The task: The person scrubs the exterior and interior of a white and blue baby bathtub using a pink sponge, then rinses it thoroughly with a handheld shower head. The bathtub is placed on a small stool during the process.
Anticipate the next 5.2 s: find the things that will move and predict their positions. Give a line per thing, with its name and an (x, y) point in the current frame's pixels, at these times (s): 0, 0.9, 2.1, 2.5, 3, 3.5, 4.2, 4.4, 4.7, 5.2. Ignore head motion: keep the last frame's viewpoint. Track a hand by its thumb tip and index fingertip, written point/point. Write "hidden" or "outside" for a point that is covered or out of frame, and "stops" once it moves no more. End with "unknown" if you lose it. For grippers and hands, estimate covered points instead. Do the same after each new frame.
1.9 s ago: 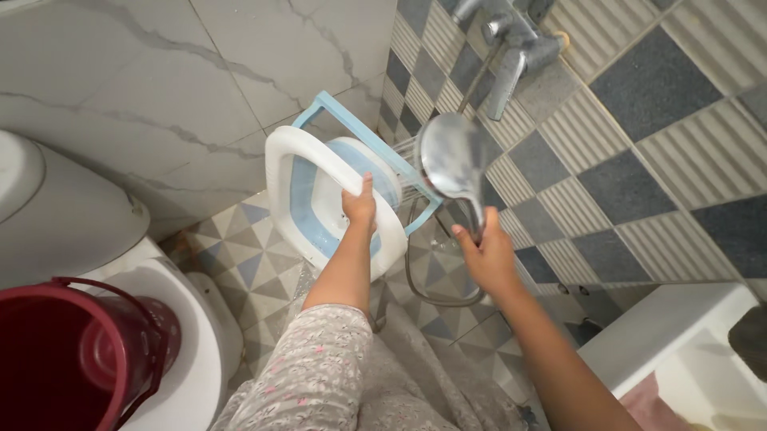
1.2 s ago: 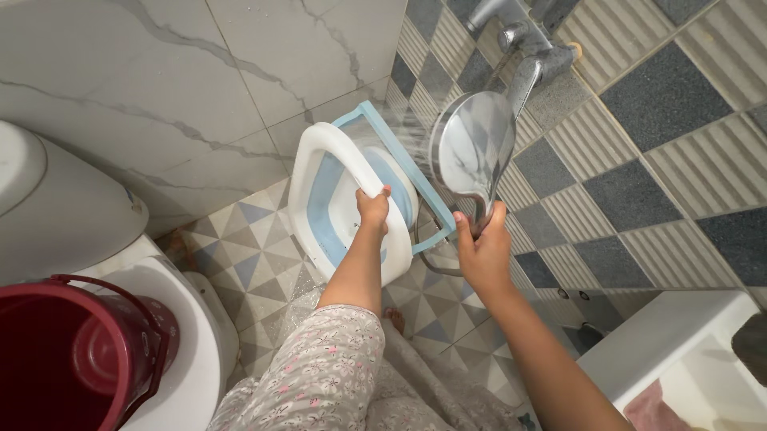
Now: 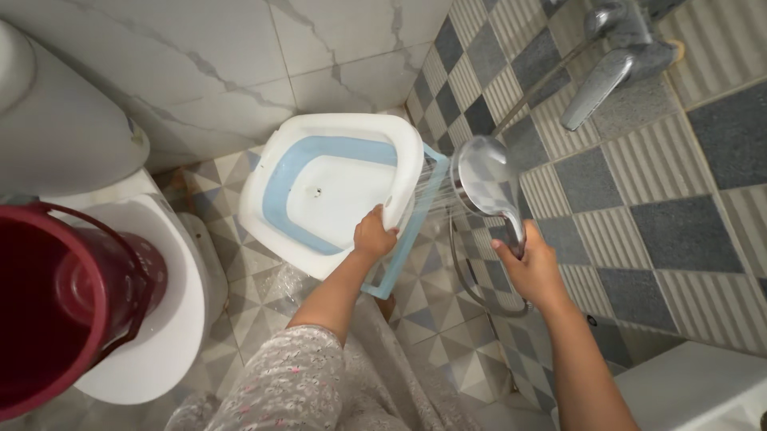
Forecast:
white and blue baby bathtub: (338, 194) (343, 193) (360, 180) (358, 178) (348, 172) (371, 181) stops
chrome handheld shower head: (488, 180) (470, 140) (440, 170) (449, 152) (429, 139) (404, 145) (389, 155) (387, 150) (383, 155) (383, 160)
small round drain plug: (315, 192) (315, 192) (315, 192) (315, 192) (315, 192) (315, 192) (324, 188) (327, 186) (331, 181) (339, 172)
left hand: (395, 229)/(379, 205) (420, 241)/(408, 215) (448, 239)/(439, 214) (470, 222)/(459, 206) (463, 208)/(454, 198) (387, 196)/(367, 174) (345, 182)/(338, 173) (327, 184)/(325, 184) (335, 190)/(336, 182) (358, 199)/(354, 185)
right hand: (494, 241)/(512, 239) (462, 198)/(482, 196) (450, 205)/(463, 201) (447, 188)/(460, 191) (430, 172)/(443, 173) (409, 176)/(424, 173) (399, 179)/(410, 178) (397, 175)/(407, 174) (396, 178)/(405, 179) (398, 181)/(407, 183)

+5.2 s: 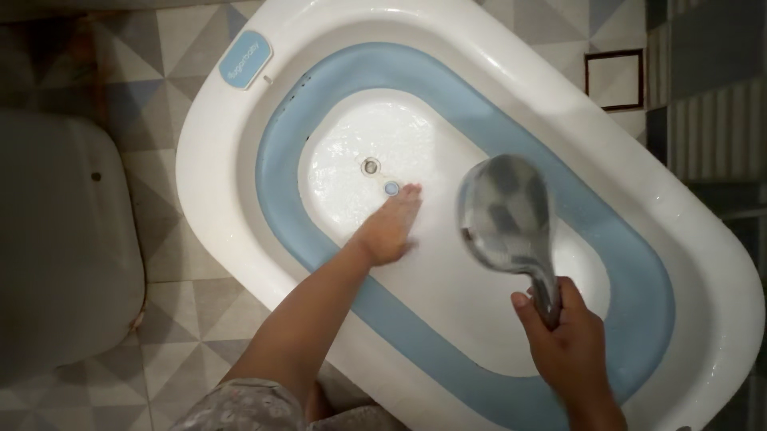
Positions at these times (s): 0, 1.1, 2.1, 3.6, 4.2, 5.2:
white and blue baby bathtub: (453, 230) (453, 230) (453, 230) (453, 230) (445, 214) (484, 238)
chrome handheld shower head: (508, 218) (668, 403) (559, 345) (588, 323) (613, 410) outside
left hand: (412, 226)/(415, 197) (454, 350)/(452, 341) (572, 378)/(550, 395) (510, 275)/(538, 295) (439, 424)/(466, 378) (451, 369)/(493, 342)
right hand: (520, 294)/(534, 304) outside (574, 258)/(550, 239) (566, 404)/(568, 387) outside outside

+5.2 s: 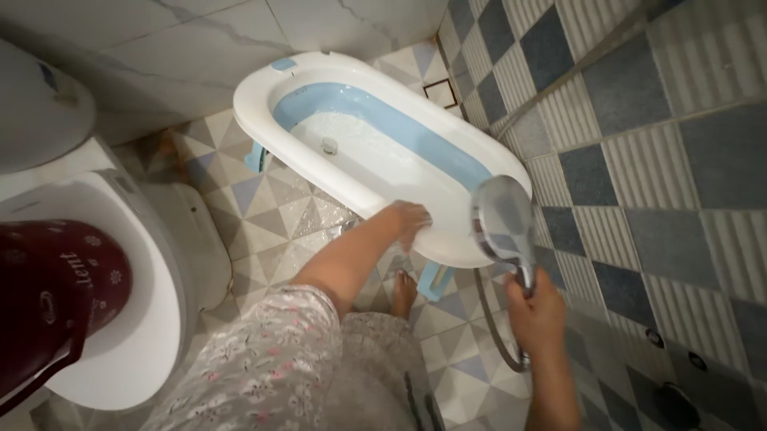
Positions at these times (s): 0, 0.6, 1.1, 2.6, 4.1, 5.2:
white and blue baby bathtub: (381, 158) (376, 169) (371, 159) (349, 83) (370, 137) (399, 188)
chrome handheld shower head: (503, 223) (457, 194) (491, 218) (706, 50) (455, 143) (454, 162)
left hand: (404, 254)/(427, 227) (399, 265)/(420, 235) (392, 245)/(414, 211) (248, 161)/(239, 106) (371, 247)/(344, 210) (420, 120)/(421, 130)
right hand: (510, 278)/(519, 284) (447, 252)/(460, 256) (473, 276)/(490, 273) (680, 166)/(733, 115) (454, 218)/(461, 216) (467, 234)/(474, 223)

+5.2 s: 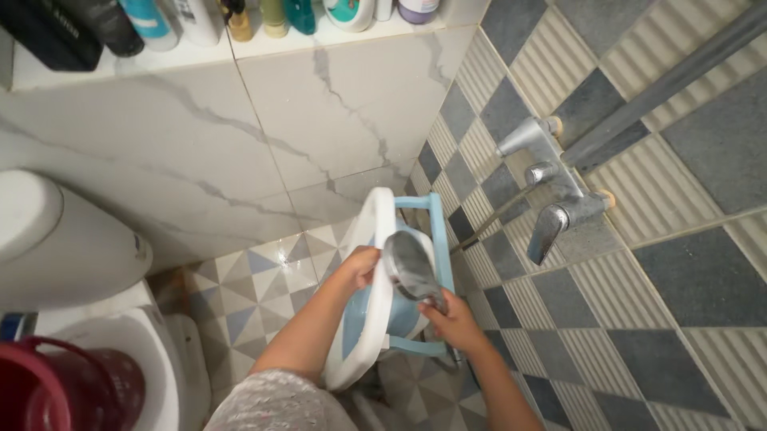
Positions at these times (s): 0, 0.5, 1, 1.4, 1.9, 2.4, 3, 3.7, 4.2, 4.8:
white and blue baby bathtub: (383, 293) (340, 232) (290, 225) (285, 220) (284, 231) stops
chrome handheld shower head: (411, 269) (462, 250) (460, 246) (474, 260) (516, 226) (450, 242) (388, 219) (316, 254) (264, 284) (303, 259)
chrome faucet lever: (546, 233) (546, 233) (546, 233) (546, 233) (554, 238) (520, 234) stops
left hand: (394, 249)/(395, 255) (355, 249)/(359, 245) (309, 214)/(313, 213) (299, 194)/(302, 193) (303, 201)/(306, 222) (380, 196)/(388, 199) (350, 240)/(343, 264) (294, 333)/(285, 336) (282, 354)/(274, 362) (306, 332)/(295, 340)
right hand: (421, 307)/(425, 303) (449, 293)/(453, 293) (440, 289)/(451, 281) (457, 294)/(470, 287) (508, 275)/(520, 262) (440, 285)/(453, 277) (364, 269)/(368, 264) (262, 204)/(245, 204) (215, 280)/(213, 279) (287, 234)/(280, 237)

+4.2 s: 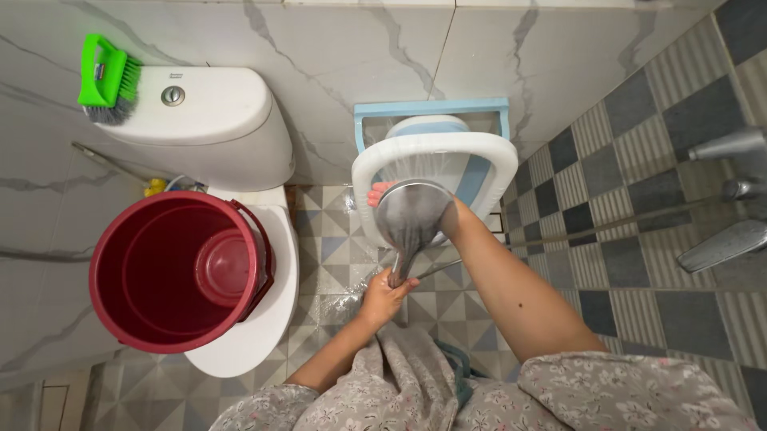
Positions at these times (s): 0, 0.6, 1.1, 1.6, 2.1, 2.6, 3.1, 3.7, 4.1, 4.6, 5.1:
white and blue baby bathtub: (431, 174) (431, 174) (431, 174) (431, 174) (431, 174) (431, 174) (431, 174) (431, 174) (431, 174) (511, 146) (515, 154)
chrome handheld shower head: (415, 218) (459, 207) (595, 228) (704, 218) outside hidden hidden hidden hidden hidden hidden
chrome faucet lever: (723, 247) (723, 247) (741, 261) outside stops
left hand: (416, 282)/(403, 286) (445, 271)/(429, 275) (528, 279)/(503, 277) (562, 269)/(552, 262) (640, 241)/(627, 206) outside unknown
right hand: (393, 199)/(384, 198) (465, 180)/(453, 181) (680, 257)/(668, 255) (633, 263)/(621, 207) outside outside unknown

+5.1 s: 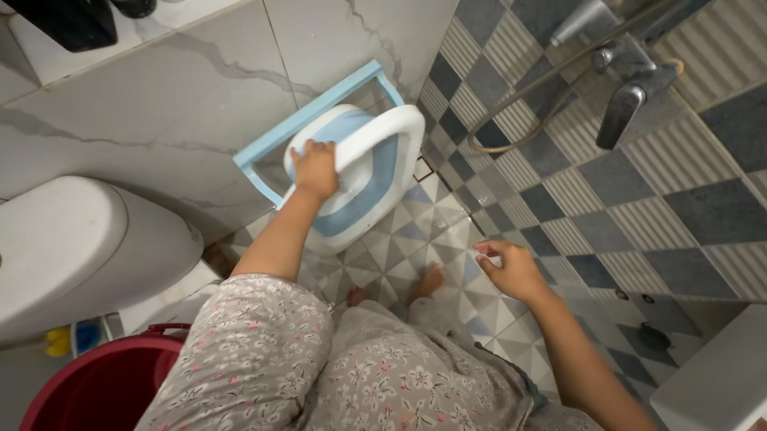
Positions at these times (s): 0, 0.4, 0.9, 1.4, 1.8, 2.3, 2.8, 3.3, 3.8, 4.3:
white and blue baby bathtub: (348, 174) (384, 195) (473, 265) (570, 398) outside outside outside outside stops
left hand: (332, 176)/(331, 147) (386, 212)/(393, 181) (442, 292)/(475, 281) (572, 409)/(614, 417) outside outside outside/(654, 430) outside/(731, 406) (536, 272)/(550, 263) (427, 323)/(426, 321)
right hand: (478, 258)/(477, 244) (479, 244)/(485, 207) (501, 338)/(510, 316) outside outside outside outside outside/(708, 430) (667, 347)/(635, 320) outside

